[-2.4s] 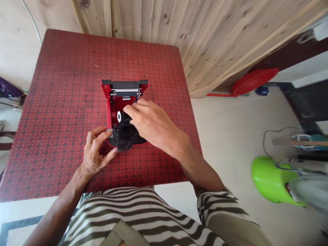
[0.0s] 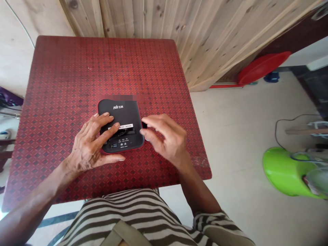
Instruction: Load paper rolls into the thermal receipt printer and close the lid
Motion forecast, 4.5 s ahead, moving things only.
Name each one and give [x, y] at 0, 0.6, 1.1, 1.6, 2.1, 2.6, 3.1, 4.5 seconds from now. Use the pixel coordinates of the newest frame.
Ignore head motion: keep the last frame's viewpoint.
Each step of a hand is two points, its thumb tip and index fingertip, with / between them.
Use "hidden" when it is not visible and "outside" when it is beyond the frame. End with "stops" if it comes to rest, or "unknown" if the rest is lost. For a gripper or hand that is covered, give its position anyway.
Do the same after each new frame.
left hand: [122, 157]/[119, 128] [114, 151]/[103, 139] [114, 151]/[104, 139] [117, 152]/[106, 139] [115, 151]/[104, 138] stops
right hand: [142, 130]/[139, 123] [151, 114]/[147, 114] [150, 114]/[147, 114] [150, 115]/[148, 114] [128, 119]/[124, 119] [116, 114]/[113, 116] [118, 118]/[114, 115] [122, 126]/[115, 120]

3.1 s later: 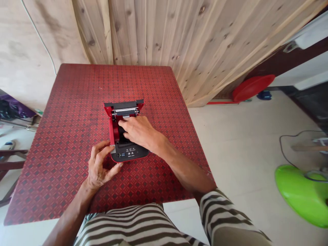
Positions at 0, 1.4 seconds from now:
black paper roll with white ends: [124, 133] [132, 132]
right hand: [125, 129]/[122, 126] [131, 136]/[125, 131]

